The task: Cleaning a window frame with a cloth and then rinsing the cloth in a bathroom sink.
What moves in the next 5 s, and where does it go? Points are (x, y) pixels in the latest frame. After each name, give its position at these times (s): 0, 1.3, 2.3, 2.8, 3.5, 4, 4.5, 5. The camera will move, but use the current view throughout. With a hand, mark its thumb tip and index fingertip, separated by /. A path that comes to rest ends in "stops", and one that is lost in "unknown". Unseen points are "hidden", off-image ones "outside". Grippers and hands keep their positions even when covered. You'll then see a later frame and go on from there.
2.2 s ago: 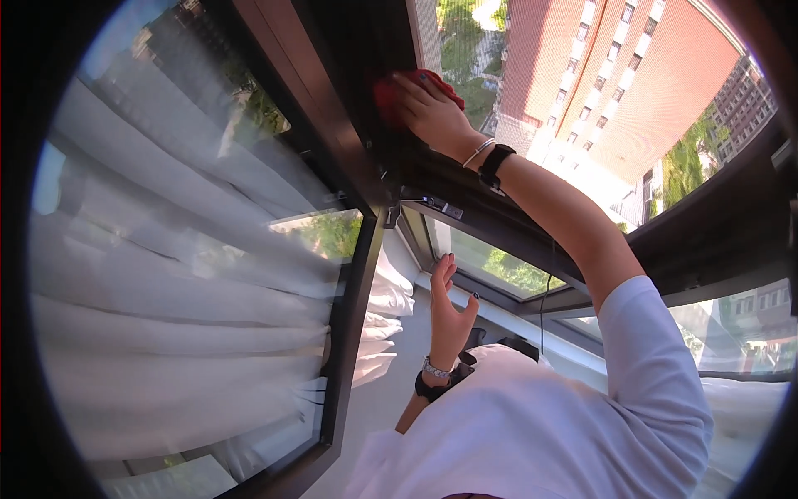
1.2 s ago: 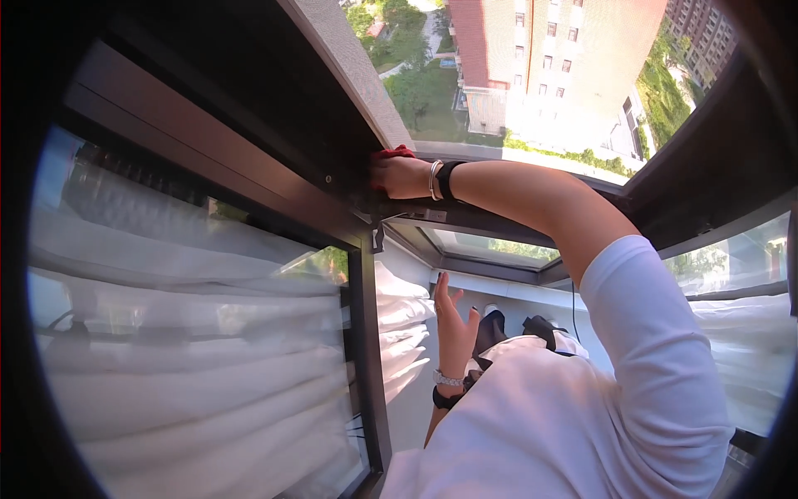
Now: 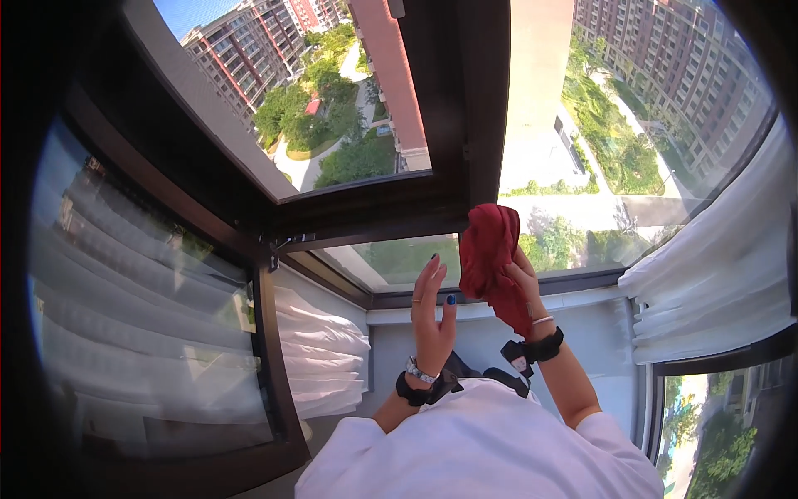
red cloth: (491, 262) (427, 59) (427, 51) outside (445, 90) (402, 125) outside outside
left hand: (452, 299)/(444, 267) (431, 74)/(410, 44) (422, 19)/outside unknown
right hand: (501, 263)/(496, 237) (513, 282)/(507, 263) (520, 286)/(512, 272) (524, 302)/(516, 288) (537, 319)/(530, 306) (526, 332)/(518, 322) (508, 299)/(498, 289) (503, 277)/(495, 266)

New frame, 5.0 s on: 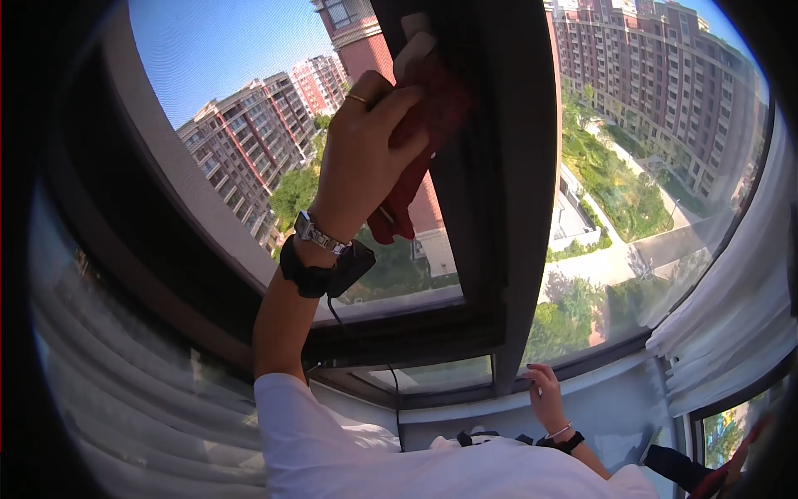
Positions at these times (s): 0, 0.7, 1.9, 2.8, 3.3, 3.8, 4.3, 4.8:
red cloth: (426, 131) (389, 79) (436, 166) (359, 109) (413, 150) (427, 100) (448, 150) (386, 117)
gray window lever handle: (410, 57) (410, 57) (410, 57) (359, 33) (339, 31) stops
left hand: (409, 116)/(411, 82) (381, 31)/(411, 4) (408, 129)/(403, 84) (327, 72)/(357, 30) (367, 102)/(373, 65) (426, 77)/(389, 40) (421, 78)/(428, 44) (365, 79)/(345, 66)
right hand: (535, 386)/(527, 378) (537, 385)/(530, 378) (531, 403)/(524, 397) (553, 406)/(548, 400) (539, 401)/(534, 395) (543, 404)/(538, 400) (544, 405)/(539, 401) (556, 409)/(550, 405)

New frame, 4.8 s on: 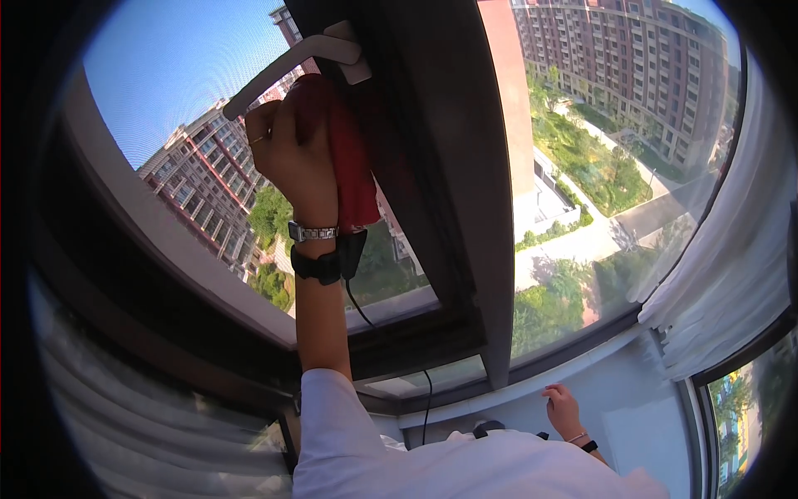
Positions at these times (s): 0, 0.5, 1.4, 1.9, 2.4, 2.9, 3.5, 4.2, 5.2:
red cloth: (343, 150) (423, 201) (416, 195) (463, 314) (451, 427) outside (515, 456) (380, 377) (446, 321)
left hand: (318, 113)/(295, 104) (396, 123)/(399, 115) (394, 104)/(390, 102) (462, 318)/(463, 313) (459, 433)/(442, 432) outside outside/(475, 498) (381, 383)/(356, 369) (440, 339)/(436, 318)
right hand: (552, 400)/(545, 397) (519, 395)/(511, 392) (513, 388)/(503, 385) (526, 404)/(516, 403) (496, 407)/(485, 408) (498, 479)/(489, 498) (528, 432)/(506, 450) (501, 338)/(491, 319) (508, 309)/(535, 290)

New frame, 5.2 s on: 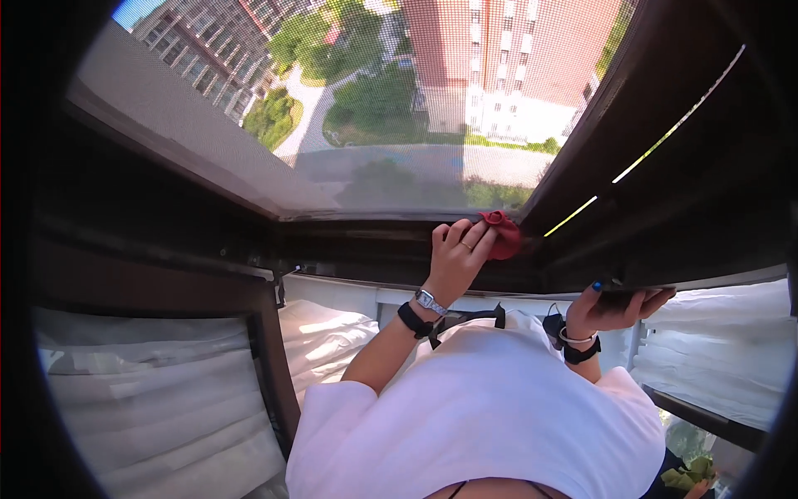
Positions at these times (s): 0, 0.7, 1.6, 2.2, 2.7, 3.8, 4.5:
red cloth: (501, 235) (323, 232) (329, 237) (326, 234) (335, 246) (450, 237) (373, 236)
left hand: (483, 252)/(492, 228) (320, 232)/(306, 228) (317, 237)/(298, 230) (319, 222)/(311, 218) (317, 242)/(293, 230) (451, 246)/(449, 231) (388, 231)/(384, 230)
right hand: (603, 282)/(649, 290) (597, 287)/(638, 296) (599, 285)/(634, 290) (604, 286)/(648, 297) (607, 283)/(654, 284) (605, 278)/(635, 274) (608, 282)/(623, 289)

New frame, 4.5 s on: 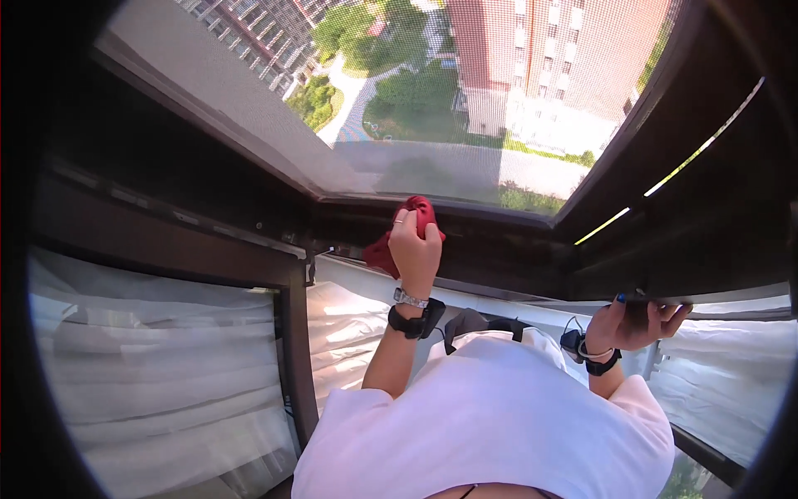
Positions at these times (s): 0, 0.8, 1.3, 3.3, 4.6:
red cloth: (409, 227) (534, 225) (538, 254) (476, 272) (159, 116)
left hand: (424, 223)/(420, 222) (530, 221)/(539, 203) (534, 253)/(535, 242) (448, 268)/(451, 238) (325, 328)/(300, 303)
right hand: (632, 293)/(646, 301) (584, 379)/(593, 365) (564, 381)/(574, 368) (469, 291)/(476, 251) (159, 100)/(137, 87)

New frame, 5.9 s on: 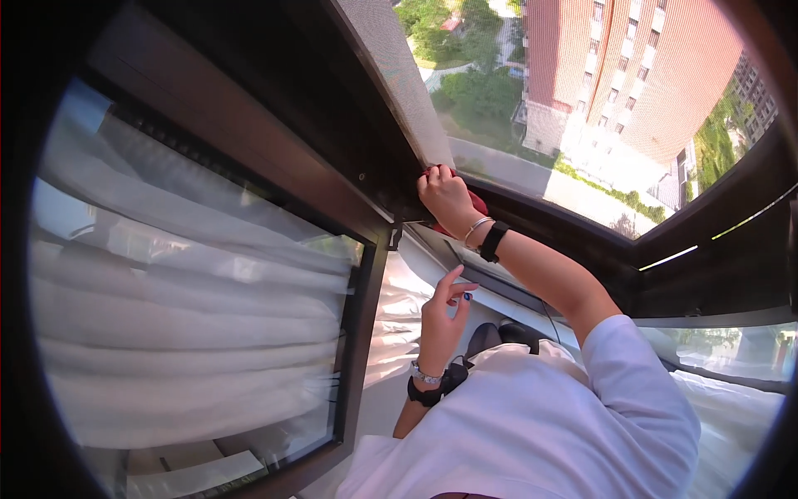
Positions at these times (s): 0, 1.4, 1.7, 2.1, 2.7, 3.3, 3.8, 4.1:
red cloth: (464, 203) hidden hidden (355, 62) (295, 17) (340, 48) (374, 75) (418, 157)
left hand: (463, 299)/(458, 268) (437, 295)/(417, 265) (432, 291)/(412, 262) (460, 291)/(443, 257) (470, 283)/(454, 248) (461, 270)/(444, 236) (503, 321)/(498, 280) (485, 332)/(475, 293)

